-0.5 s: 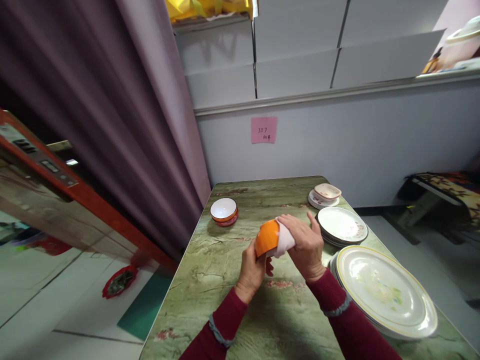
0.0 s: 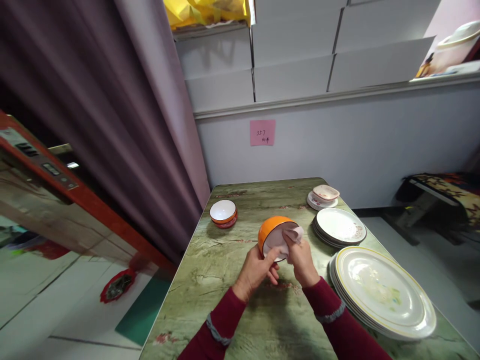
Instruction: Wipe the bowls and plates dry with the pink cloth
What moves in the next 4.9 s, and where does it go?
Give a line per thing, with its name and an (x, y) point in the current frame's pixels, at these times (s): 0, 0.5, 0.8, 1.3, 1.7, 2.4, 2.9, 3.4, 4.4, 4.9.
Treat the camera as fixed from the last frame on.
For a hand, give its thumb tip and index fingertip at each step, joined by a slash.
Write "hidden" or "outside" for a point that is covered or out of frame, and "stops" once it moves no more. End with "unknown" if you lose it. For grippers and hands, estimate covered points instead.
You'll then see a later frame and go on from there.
orange bowl with white interior: (277, 236) (264, 245) (269, 258) (272, 253) (267, 254) (270, 260) (269, 250) (270, 249) (256, 238) (260, 253)
pink cloth: (287, 238) (273, 256) (272, 241) (267, 248) (266, 256) (270, 257) (262, 256) (262, 256) (309, 224) (261, 237)
left hand: (279, 250)/(275, 251) (258, 244)/(262, 238) (256, 245)/(267, 247) (257, 242)/(269, 244) (258, 243)/(266, 246) (253, 241)/(270, 245) (256, 236)/(269, 242) (257, 238)/(268, 242) (261, 255)/(250, 228) (269, 260)/(249, 223)
right hand: (282, 232)/(281, 239) (277, 247)/(283, 259) (273, 244)/(278, 237) (269, 264)/(258, 261) (266, 257)/(265, 254) (274, 245)/(266, 242) (265, 259)/(256, 255) (266, 259)/(265, 260) (308, 224)/(310, 223) (262, 241)/(258, 237)

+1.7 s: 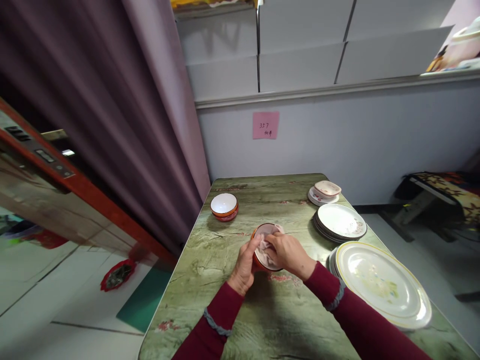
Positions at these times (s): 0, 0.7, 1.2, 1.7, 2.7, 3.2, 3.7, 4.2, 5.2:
orange bowl with white interior: (269, 247) (272, 252) (271, 243) (273, 242) (258, 231) (263, 246) (271, 229) (283, 229) (278, 234)
pink cloth: (267, 249) (272, 249) (263, 248) (264, 249) (313, 218) (264, 230) (290, 210) (309, 225) (302, 222)
left hand: (260, 236)/(268, 239) (255, 233)/(272, 238) (259, 229)/(271, 235) (260, 231)/(270, 235) (263, 247)/(252, 221) (272, 252)/(252, 215) (256, 226)/(252, 214) (277, 240)/(265, 224) (271, 237)/(268, 227)
right hand: (267, 250)/(267, 246) (276, 238)/(268, 235) (267, 252)/(258, 247) (268, 251)/(267, 253) (312, 218)/(313, 217) (266, 234)/(261, 230) (302, 222)/(285, 209) (291, 229)/(289, 224) unknown

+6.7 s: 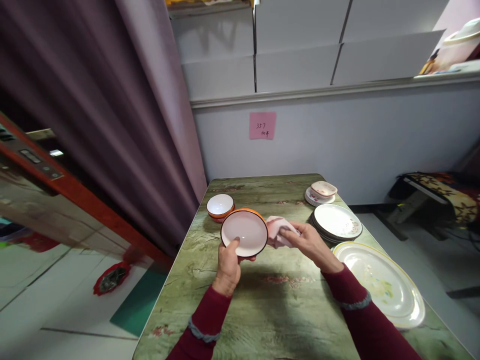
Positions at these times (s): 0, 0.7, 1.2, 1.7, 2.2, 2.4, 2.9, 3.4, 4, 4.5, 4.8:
orange bowl with white interior: (244, 233) (252, 243) (252, 245) (255, 247) (259, 249) (259, 248) (262, 248) (269, 250) (263, 243) (269, 234) (277, 231)
pink cloth: (279, 231) (288, 222) (286, 219) (299, 221) (285, 203) (279, 200) (290, 207) (277, 224) (273, 227) (265, 253) (296, 221)
left hand: (242, 239)/(240, 234) (245, 242)/(245, 235) (244, 245)/(245, 236) (245, 246)/(246, 236) (248, 247)/(249, 236) (249, 248)/(249, 237) (254, 248)/(253, 235) (260, 250)/(261, 236) (253, 247)/(256, 229) (253, 237)/(247, 222) (272, 251)/(258, 232)
right hand: (282, 232)/(278, 235) (288, 211)/(286, 204) (286, 209)/(284, 215) (298, 200)/(297, 213) (301, 195)/(290, 193) (297, 204)/(284, 191) (297, 206)/(293, 197) (283, 219)/(292, 202) (279, 237)/(265, 218) (269, 232)/(265, 224) (289, 227)/(288, 213)

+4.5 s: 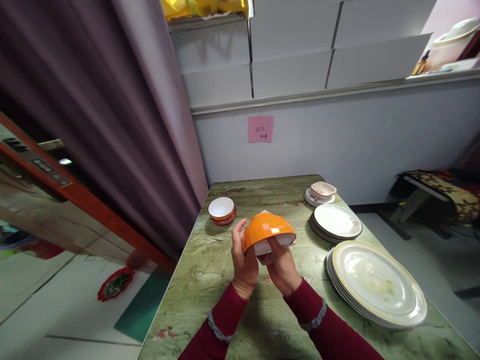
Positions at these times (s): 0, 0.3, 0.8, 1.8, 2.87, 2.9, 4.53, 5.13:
orange bowl with white interior: (269, 233) (276, 230) (264, 244) (271, 244) (282, 238) (281, 239) (261, 242) (269, 251)
pink cloth: (265, 252) (295, 220) (278, 235) (280, 235) (300, 226) (298, 228) (311, 233) (266, 249)
left hand: (252, 236)/(247, 222) (272, 249)/(258, 232) (261, 242)/(261, 234) (269, 249)/(267, 240) (276, 254)/(262, 231) (275, 255)/(263, 231) (248, 234)/(253, 233) (258, 236)/(267, 238)
right hand: (268, 230)/(265, 223) (287, 226)/(287, 212) (279, 236)/(275, 221) (288, 233)/(277, 219) (294, 229)/(291, 216) (294, 230)/(289, 216) (331, 235)/(313, 217) (275, 255)/(265, 248)

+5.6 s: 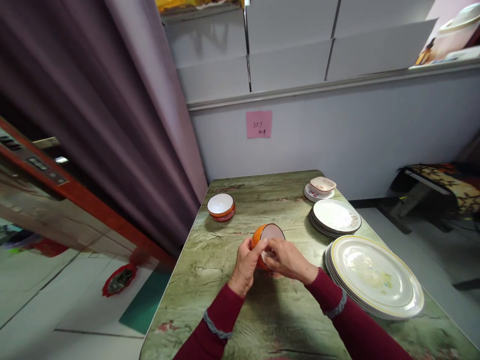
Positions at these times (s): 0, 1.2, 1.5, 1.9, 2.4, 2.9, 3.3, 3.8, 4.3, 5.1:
orange bowl with white interior: (268, 245) (271, 245) (274, 240) (283, 237) (268, 241) (269, 237) (288, 241) (279, 257) (274, 251) (269, 237)
pink cloth: (267, 256) (279, 258) (289, 240) (286, 254) (274, 244) (288, 237) (284, 264) (294, 256) (279, 254) (273, 247)
left hand: (266, 239)/(264, 240) (279, 254)/(272, 240) (281, 255)/(269, 229) (283, 261)/(270, 226) (274, 250)/(269, 246) (267, 246)/(265, 236) (273, 245)/(266, 232) (287, 269)/(275, 246) (273, 257)/(275, 244) (263, 242)/(262, 237)
right hand: (267, 257)/(264, 253) (278, 238)/(274, 229) (278, 232)/(275, 231) (285, 232)/(274, 229) (278, 233)/(267, 228) (286, 230)/(280, 220) (287, 235)/(279, 247) (300, 252)/(289, 239) (283, 247)/(275, 238) (274, 237)/(273, 235)

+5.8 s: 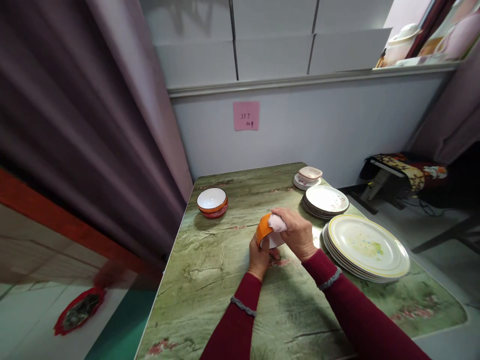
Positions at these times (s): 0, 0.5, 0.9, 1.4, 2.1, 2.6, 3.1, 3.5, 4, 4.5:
orange bowl with white interior: (267, 231) (269, 227) (277, 225) (263, 234) (270, 226) (267, 235) (268, 228) (270, 226) (268, 229) (275, 233)
pink cloth: (276, 228) (271, 235) (293, 216) (266, 225) (275, 228) (266, 227) (280, 224) (279, 230) (269, 227) (273, 236)
left hand: (270, 234)/(271, 231) (268, 234)/(269, 234) (277, 237)/(270, 232) (269, 233)/(268, 234) (275, 234)/(273, 237) (273, 236)/(275, 240) (271, 237)/(272, 235) (267, 233)/(263, 221) (258, 227)/(267, 223) (269, 232)/(271, 227)
right hand: (283, 223)/(272, 212) (275, 221)/(273, 222) (287, 217)/(285, 210) (269, 220)/(263, 215) (278, 219)/(275, 219) (269, 218)/(266, 219) (279, 218)/(275, 217) (279, 218)/(281, 224) (269, 226)/(272, 209) (272, 235)/(266, 236)

